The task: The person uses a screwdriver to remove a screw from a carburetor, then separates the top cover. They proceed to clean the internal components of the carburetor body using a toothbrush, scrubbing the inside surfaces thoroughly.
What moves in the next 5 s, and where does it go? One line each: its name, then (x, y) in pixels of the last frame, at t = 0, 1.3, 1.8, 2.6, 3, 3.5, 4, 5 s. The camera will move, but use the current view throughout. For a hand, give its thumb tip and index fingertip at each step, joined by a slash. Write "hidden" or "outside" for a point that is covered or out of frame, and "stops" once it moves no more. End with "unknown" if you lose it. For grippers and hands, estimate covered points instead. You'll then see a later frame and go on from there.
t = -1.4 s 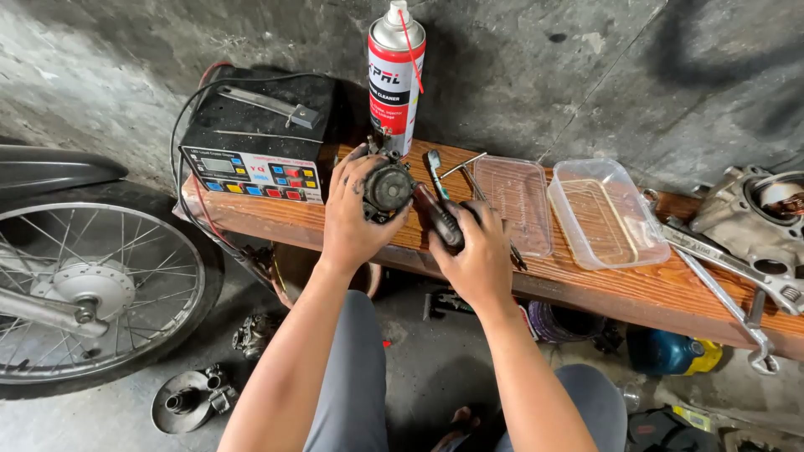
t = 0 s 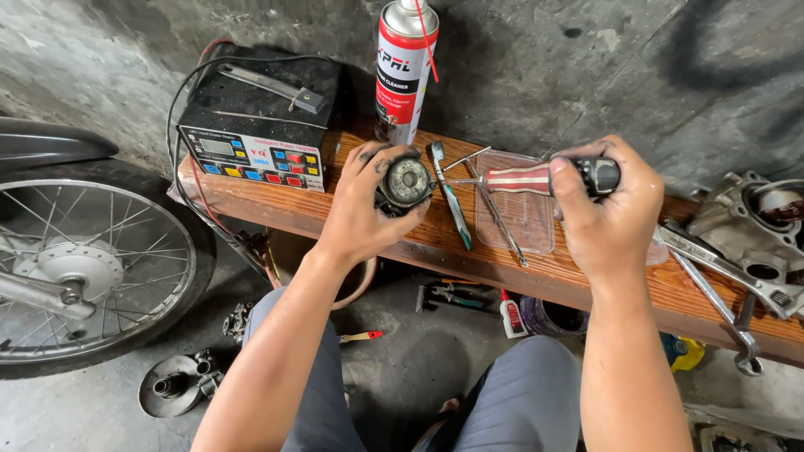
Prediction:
red and black screwdriver: (540, 178) (538, 176) (530, 178) (530, 191) (526, 178) (524, 168) (531, 176) (530, 174)
right hand: (557, 160)/(557, 167) (537, 163)/(559, 166) (520, 173)/(550, 166) (530, 208)/(540, 170) (531, 194)/(554, 168) (537, 182)/(595, 149) (578, 190)/(601, 161) (576, 194)/(590, 147)

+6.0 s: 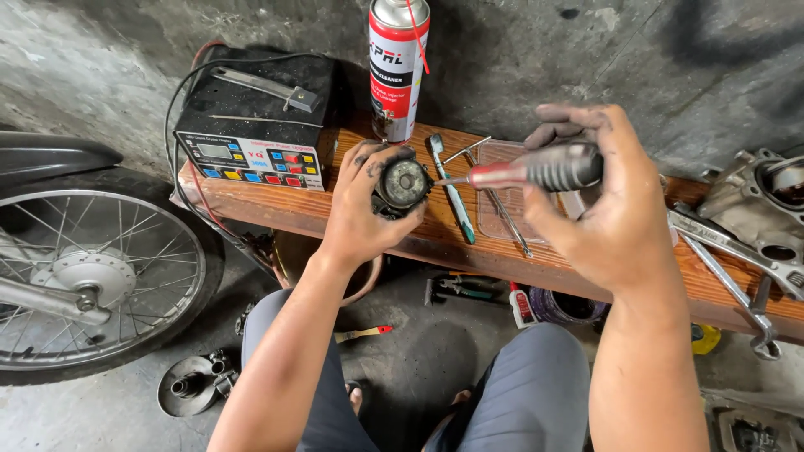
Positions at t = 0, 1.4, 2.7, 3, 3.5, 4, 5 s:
red and black screwdriver: (523, 171) (524, 168) (526, 160) (531, 162) (556, 160) (464, 192) (463, 190)
right hand: (526, 184)/(548, 125) (523, 169)/(548, 136) (534, 164)/(564, 124) (535, 157)/(589, 95) (575, 124)/(599, 110) (437, 189)/(434, 179) (435, 193)/(435, 182)

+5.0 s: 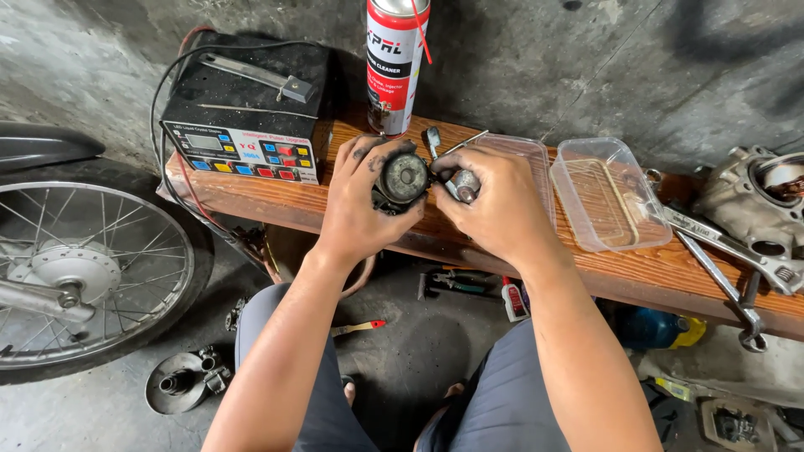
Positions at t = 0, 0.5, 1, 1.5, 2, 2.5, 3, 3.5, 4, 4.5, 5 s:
red and black screwdriver: (464, 185) (462, 185) (500, 180) (533, 181) (579, 198) (540, 179) (530, 178) (518, 199) (528, 212) stops
carburetor body: (397, 185) (398, 185) (400, 187) (401, 184) (409, 195) (423, 193) (424, 192) (421, 189) (428, 196) stops
round carburetor top cover: (404, 176) (406, 177) (409, 180) (414, 181) (421, 191) (434, 184) (437, 183) (432, 181) (439, 188) stops
left hand: (416, 193)/(409, 149) (417, 195)/(411, 149) (423, 199)/(412, 152) (425, 200)/(398, 147) (440, 210)/(418, 164) (442, 214)/(429, 159) (444, 212)/(433, 159) (440, 212)/(430, 159) (448, 215)/(440, 164) (447, 215)/(440, 160) (448, 214)/(439, 157)
right hand: (435, 188)/(435, 176) (434, 183)/(434, 175) (464, 175)/(467, 163) (515, 202)/(518, 192) (590, 176)/(586, 136) (587, 187)/(617, 155) (578, 182)/(608, 156) (537, 187)/(581, 179) (521, 225)/(577, 207) (526, 232)/(554, 175) (539, 204)/(558, 155)

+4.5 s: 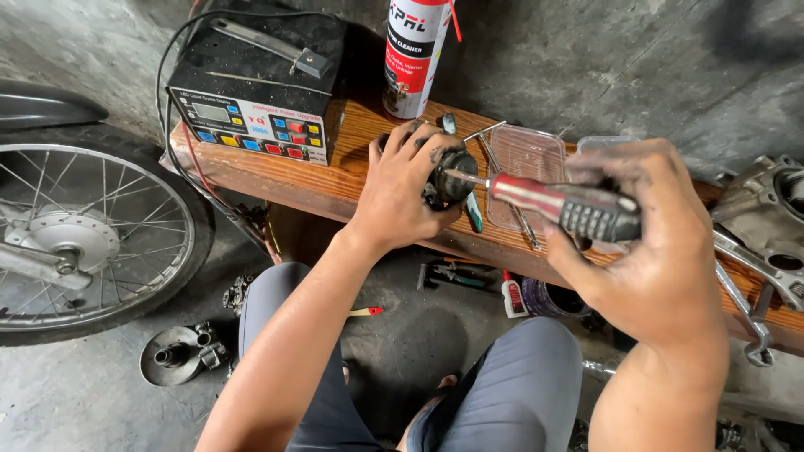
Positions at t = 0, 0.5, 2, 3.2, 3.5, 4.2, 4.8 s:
red and black screwdriver: (555, 205) (552, 201) (554, 195) (558, 192) (558, 187) (553, 184) (560, 178)
right hand: (548, 228)/(585, 169) (569, 198)/(589, 147) (544, 217)/(570, 145) (555, 213)/(575, 158) (566, 183)/(594, 145) (568, 177)/(591, 137) (556, 198)/(586, 156)

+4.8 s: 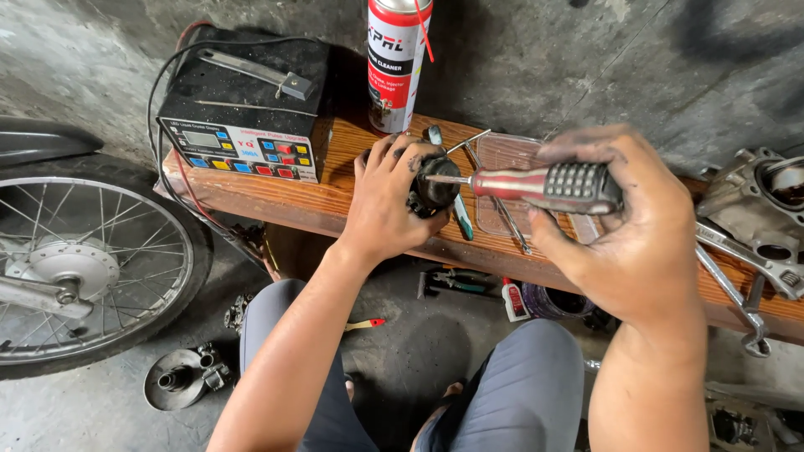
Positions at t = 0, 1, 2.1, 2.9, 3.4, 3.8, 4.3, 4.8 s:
red and black screwdriver: (534, 186) (607, 200) (552, 185) (556, 170) (449, 134) (447, 143) stops
carburetor body: (430, 190) (431, 195) (427, 193) (406, 182) (394, 180) stops
round carburetor top cover: (441, 181) (446, 185) (443, 185) (423, 175) (407, 171) (408, 172) (414, 171) (426, 161)
left hand: (446, 212)/(436, 155) (448, 212)/(455, 159) (443, 214)/(444, 162) (433, 195)/(415, 151) (425, 190)/(402, 145) (426, 191)/(407, 147) (423, 201)/(414, 144) (416, 196)/(404, 161)
right hand: (533, 205)/(557, 164) (607, 208)/(655, 167) (517, 185)/(522, 182) (544, 122)/(554, 117) (437, 140)/(448, 123) (440, 141)/(444, 118) (414, 196)/(423, 149) (429, 188)/(441, 143)

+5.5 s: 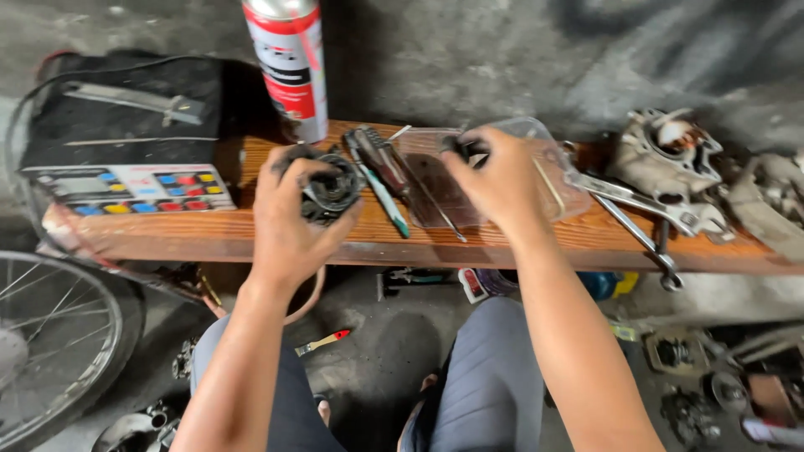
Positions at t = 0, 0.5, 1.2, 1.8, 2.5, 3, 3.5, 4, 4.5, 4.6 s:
carburetor body: (327, 190) (343, 189) (345, 188) (339, 188) (334, 191) (335, 194) (331, 194) (336, 195) (349, 197) (347, 195)
round carburetor top cover: (466, 149) (463, 166) (446, 173) stops
left hand: (356, 204)/(331, 176) (369, 205)/(348, 177) (358, 212)/(337, 156) (350, 215)/(328, 158) (350, 219)/(327, 164) (357, 222)/(328, 168) (352, 221)/(325, 165) (363, 226)/(333, 165) (371, 226)/(350, 166) (368, 224)/(347, 164)
right hand: (444, 155)/(459, 140) (446, 163)/(452, 152) (363, 170)/(368, 158) (336, 201)/(343, 182) (339, 190)/(339, 172) (328, 165)/(333, 176) (319, 170)/(335, 176) (333, 177)/(347, 167) (351, 183)/(363, 168) (348, 181)/(361, 170)

